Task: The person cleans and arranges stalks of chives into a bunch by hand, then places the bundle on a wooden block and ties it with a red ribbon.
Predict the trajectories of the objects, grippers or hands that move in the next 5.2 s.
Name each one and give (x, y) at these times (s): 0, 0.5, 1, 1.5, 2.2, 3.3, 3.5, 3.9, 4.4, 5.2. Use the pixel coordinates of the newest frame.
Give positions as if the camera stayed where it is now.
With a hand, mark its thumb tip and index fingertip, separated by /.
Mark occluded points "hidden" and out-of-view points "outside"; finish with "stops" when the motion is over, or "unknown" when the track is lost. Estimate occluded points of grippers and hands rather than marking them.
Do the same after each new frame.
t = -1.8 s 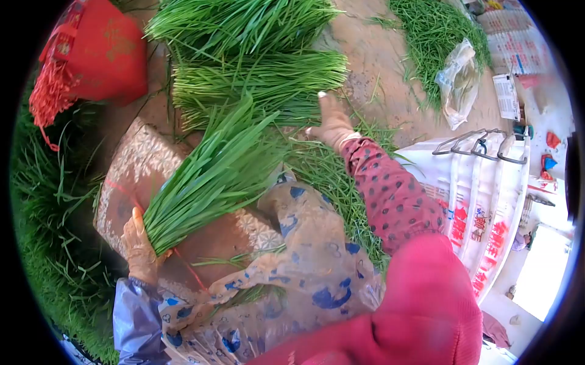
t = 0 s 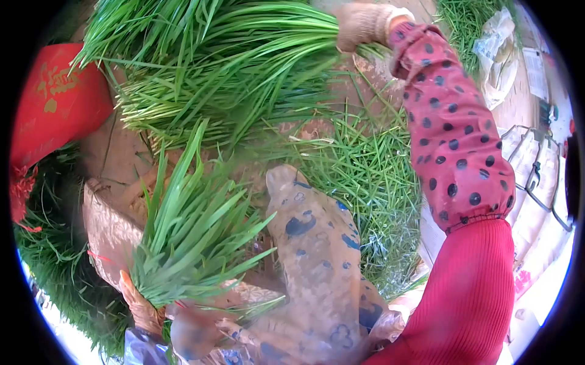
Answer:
bunch of green chives: (279, 41) (352, 93) (366, 121) (377, 118) (496, 95) (431, 122) (491, 201) outside outside outside
left hand: (149, 284)/(125, 269) (121, 272)/(137, 256) (170, 332)/(96, 278) (414, 194)/(348, 113) (430, 141)/(421, 57) (372, 312)/(396, 221) outside/(431, 310) outside/(467, 348) outside outside
right hand: (342, 46)/(336, 37) (373, 133)/(331, 104) (371, 166)/(340, 148) (354, 229)/(346, 192) (452, 148)/(449, 91) (425, 115)/(429, 109) (484, 189)/(491, 175) outside outside/(441, 302) (477, 228)/(475, 224)

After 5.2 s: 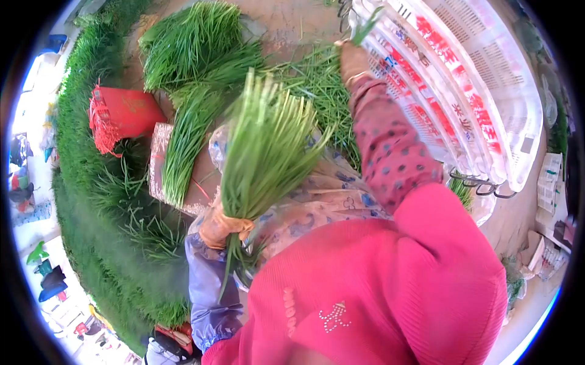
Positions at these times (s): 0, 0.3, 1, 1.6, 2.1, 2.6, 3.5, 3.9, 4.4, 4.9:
bunch of green chives: (261, 160) (239, 169) (227, 164) (225, 168) (242, 165) (268, 162) (279, 164) (252, 156) (255, 160) (256, 172)
small handful of loose chive leaves: (364, 29) (358, 50) (333, 73) (328, 60) (329, 58) (299, 77) (323, 45) (320, 42) hidden hidden
left hand: (251, 222)/(251, 210) (235, 229)/(236, 226) (237, 233)/(236, 228) (238, 239)/(239, 227) (246, 236)/(242, 220) (257, 230)/(260, 202) (249, 225)/(258, 199) (217, 203)/(235, 156) (223, 194)/(248, 158) (233, 197)/(260, 167)
right hand: (335, 46)/(341, 48) (336, 64)/(335, 62) (319, 78)/(312, 81) (309, 79)/(301, 83) (305, 76)/(305, 79) (299, 86)/(294, 74) (322, 69)/(318, 55) (327, 62)/(328, 54) (299, 122)/(305, 110) (271, 106)/(278, 76)

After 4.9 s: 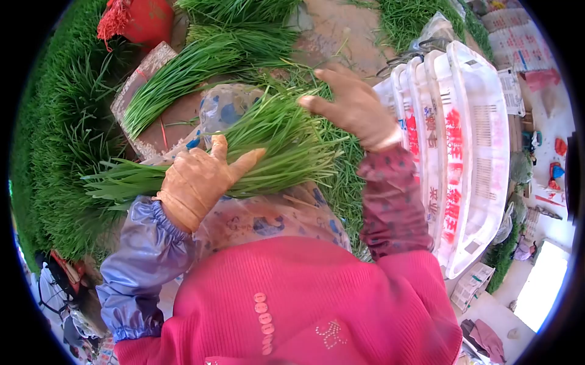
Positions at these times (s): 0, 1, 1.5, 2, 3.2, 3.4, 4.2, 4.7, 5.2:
bunch of green chives: (251, 151) (247, 169) (244, 148) (248, 156) (240, 144) (211, 129) (202, 127) (204, 129) (199, 135)
left hand: (212, 162)/(258, 148) (189, 181)/(235, 177) (190, 180)/(221, 162) (191, 197)/(207, 165) (189, 197)/(195, 167) (188, 202)/(190, 180) (175, 196)/(191, 177) (174, 198)/(195, 182) (173, 203)/(190, 187)
right hand: (308, 99)/(326, 78) (285, 80)/(284, 77) (307, 116)/(299, 76) (364, 61)/(352, 51) (304, 120)/(287, 91) (289, 84)/(283, 80) (291, 104)/(288, 98) (285, 96)/(282, 100) (279, 127)/(272, 115)

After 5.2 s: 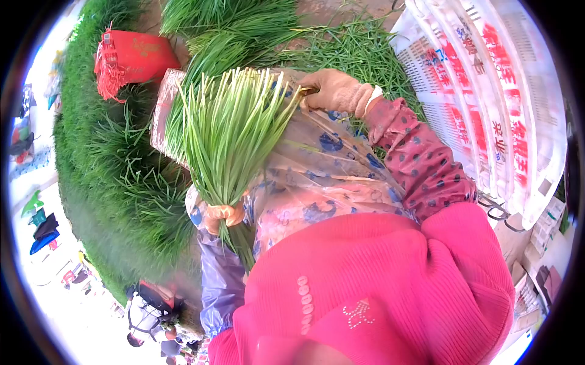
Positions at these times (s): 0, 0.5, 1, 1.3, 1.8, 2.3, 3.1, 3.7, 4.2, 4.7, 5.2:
bunch of green chives: (230, 141) (233, 140) (231, 141) (236, 145) (245, 143) (253, 143) (261, 132) (272, 133) (271, 124) (268, 124) (280, 125)
left hand: (228, 213)/(241, 191) (227, 210)/(242, 189) (227, 211)/(241, 188) (227, 214)/(240, 190) (246, 212)/(251, 185) (259, 211)/(258, 165) (271, 200)/(274, 177) (264, 206)/(264, 173) (265, 199)/(267, 168) (264, 205)/(262, 166) (255, 198)/(247, 161)
right hand: (308, 103)/(297, 93) (309, 87)/(304, 61) (279, 96)/(253, 73) (271, 91)/(255, 77) (245, 83)/(225, 62) (252, 83)/(248, 78) (251, 122)/(266, 112) outside (304, 90)/(303, 85) (446, 34)/(438, 35) (301, 71)/(286, 67)

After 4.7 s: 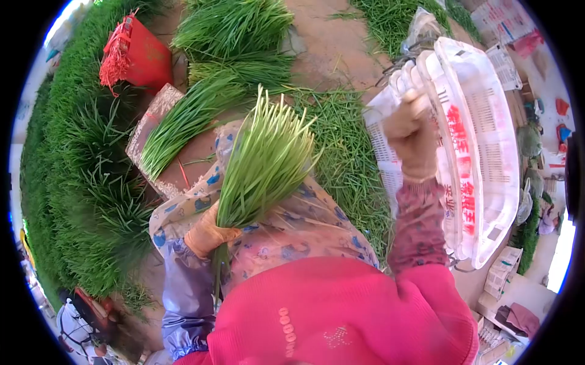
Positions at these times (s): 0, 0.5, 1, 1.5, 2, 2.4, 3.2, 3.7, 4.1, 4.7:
bunch of green chives: (261, 164) (273, 167) (264, 191) (276, 180) (278, 182) (277, 179) (278, 178) (278, 178) (280, 181) (279, 198)
left hand: (243, 236)/(245, 200) (236, 227)/(239, 192) (216, 263)/(219, 207) (272, 226)/(248, 164) (271, 227)/(245, 166) (269, 217)/(253, 172) unknown
right hand: (419, 117)/(413, 118) (296, 126)/(283, 119) (297, 104)/(282, 121) (321, 101)/(307, 106) (315, 199)/(315, 192) (336, 173)/(333, 173) (320, 193)/(314, 192) (384, 157)/(385, 143) (297, 190)/(305, 137) (291, 164)/(285, 142)

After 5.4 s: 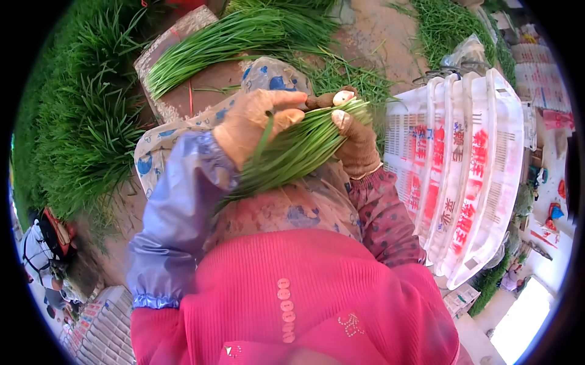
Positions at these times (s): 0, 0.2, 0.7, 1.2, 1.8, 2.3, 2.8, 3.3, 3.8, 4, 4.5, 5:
bunch of green chives: (292, 151) (308, 145) (292, 155) (404, 57) (293, 12) (274, 17) (259, 9) (255, 51) (242, 54) (229, 57) (225, 11) (171, 42)
left hand: (297, 112)/(300, 98) (310, 124)/(312, 114) (309, 128)/(310, 121) (209, 85)/(197, 47) (378, 85)/outside (301, 25)/outside (266, 10)/outside (251, 24)/(259, 10) (254, 50)/(265, 31) (240, 50)/(257, 28) (231, 13)/outside (164, 51)/(168, 45)
right hand: (340, 117)/(332, 99) (339, 114)/(337, 92) (326, 122)/(325, 99) (487, 26)/(487, 21) outside outside (248, 127)/(256, 120) (297, 37)/(297, 0) outside outside (282, 63)/(280, 21) (200, 29)/(181, 25)

